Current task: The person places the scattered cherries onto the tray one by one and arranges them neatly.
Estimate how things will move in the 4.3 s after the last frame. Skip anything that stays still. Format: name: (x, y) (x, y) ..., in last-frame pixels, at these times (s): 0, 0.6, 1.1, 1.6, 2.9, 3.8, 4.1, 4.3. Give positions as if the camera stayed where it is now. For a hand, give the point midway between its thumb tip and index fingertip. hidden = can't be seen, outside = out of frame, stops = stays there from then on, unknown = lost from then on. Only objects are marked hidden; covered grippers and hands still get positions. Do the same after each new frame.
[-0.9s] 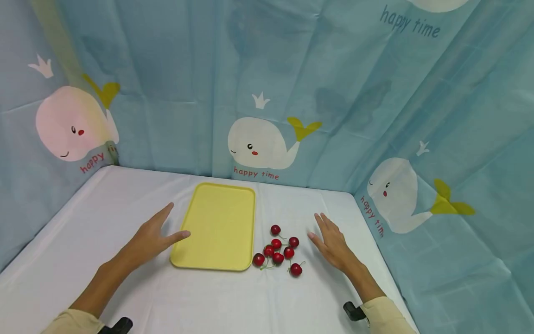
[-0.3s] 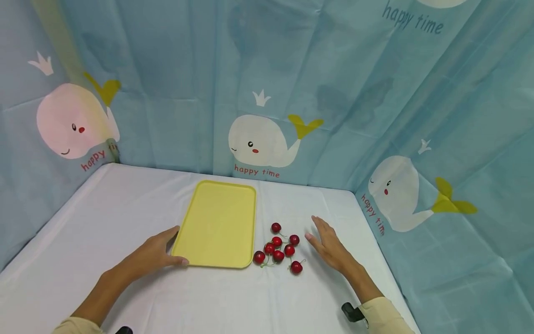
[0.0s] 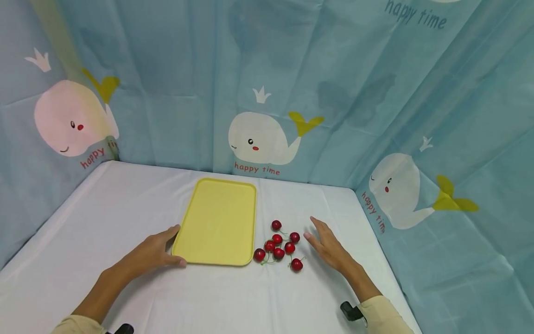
dark red cherry: (295, 238) (295, 238) (295, 238) (294, 237) (293, 231) (267, 229) (262, 226) (258, 225)
right hand: (303, 227) (297, 235) (290, 237) (288, 239) (288, 233) (261, 229) (255, 228) (251, 226)

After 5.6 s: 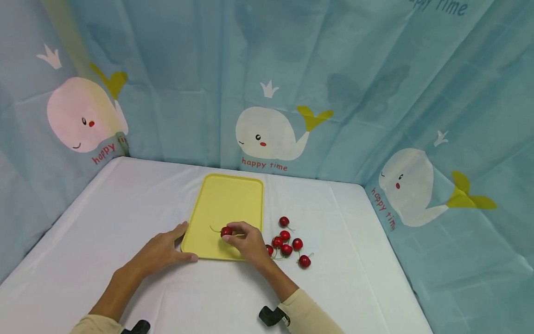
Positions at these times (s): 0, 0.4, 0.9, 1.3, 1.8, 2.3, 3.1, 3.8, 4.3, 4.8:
dark red cherry: (226, 232) (218, 236) (211, 239) (207, 241) stops
right hand: (218, 234) (209, 238) (201, 241) (197, 243) (197, 245) (197, 244) (203, 240) (224, 235) (245, 233) (265, 232)

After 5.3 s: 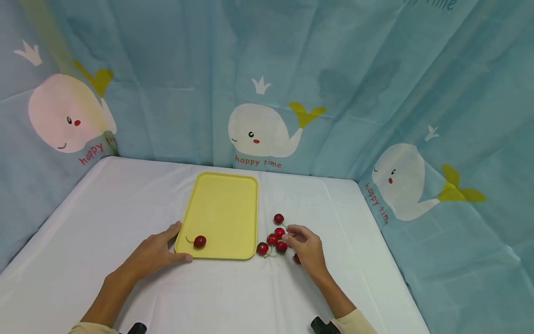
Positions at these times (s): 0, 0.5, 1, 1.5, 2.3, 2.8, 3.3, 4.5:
dark red cherry: (297, 259) (297, 259) (297, 259) (299, 258) (301, 256) (303, 257) (306, 256) (296, 244)
right hand: (280, 234) (293, 241) (301, 249) (295, 256) (294, 258) (293, 259) (298, 259) (290, 246)

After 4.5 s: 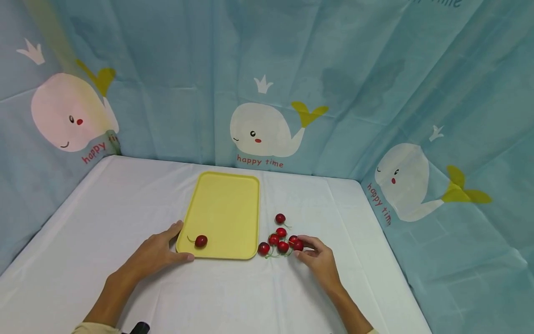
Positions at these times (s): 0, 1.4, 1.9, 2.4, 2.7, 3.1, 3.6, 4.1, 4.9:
dark red cherry: (298, 245) (265, 234) (251, 234) (238, 234) (234, 234) (226, 232) (221, 229) (215, 227) (209, 223)
right hand: (291, 247) (258, 235) (244, 236) (230, 236) (225, 235) (218, 234) (213, 230) (206, 228) (199, 225)

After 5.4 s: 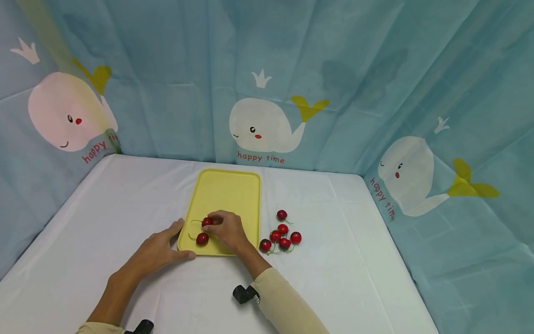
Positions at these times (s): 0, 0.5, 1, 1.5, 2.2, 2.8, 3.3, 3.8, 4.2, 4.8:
right hand: (198, 225) (198, 225) (199, 225) (205, 223) (219, 221) (238, 220) (255, 225) (267, 227) (276, 229) (286, 232)

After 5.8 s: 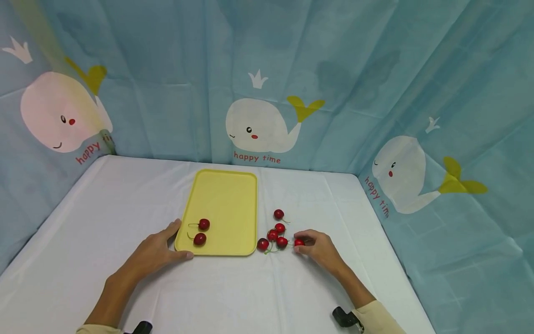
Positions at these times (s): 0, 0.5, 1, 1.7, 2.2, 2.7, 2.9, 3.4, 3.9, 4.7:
bright red cherry: (299, 243) (300, 244) (300, 244) (301, 242) (299, 239) (296, 231) (294, 228) (284, 222) (269, 219) (249, 216)
right hand: (289, 245) (291, 247) (291, 246) (292, 245) (291, 242) (289, 233) (288, 230) (276, 223) (261, 220) (240, 216)

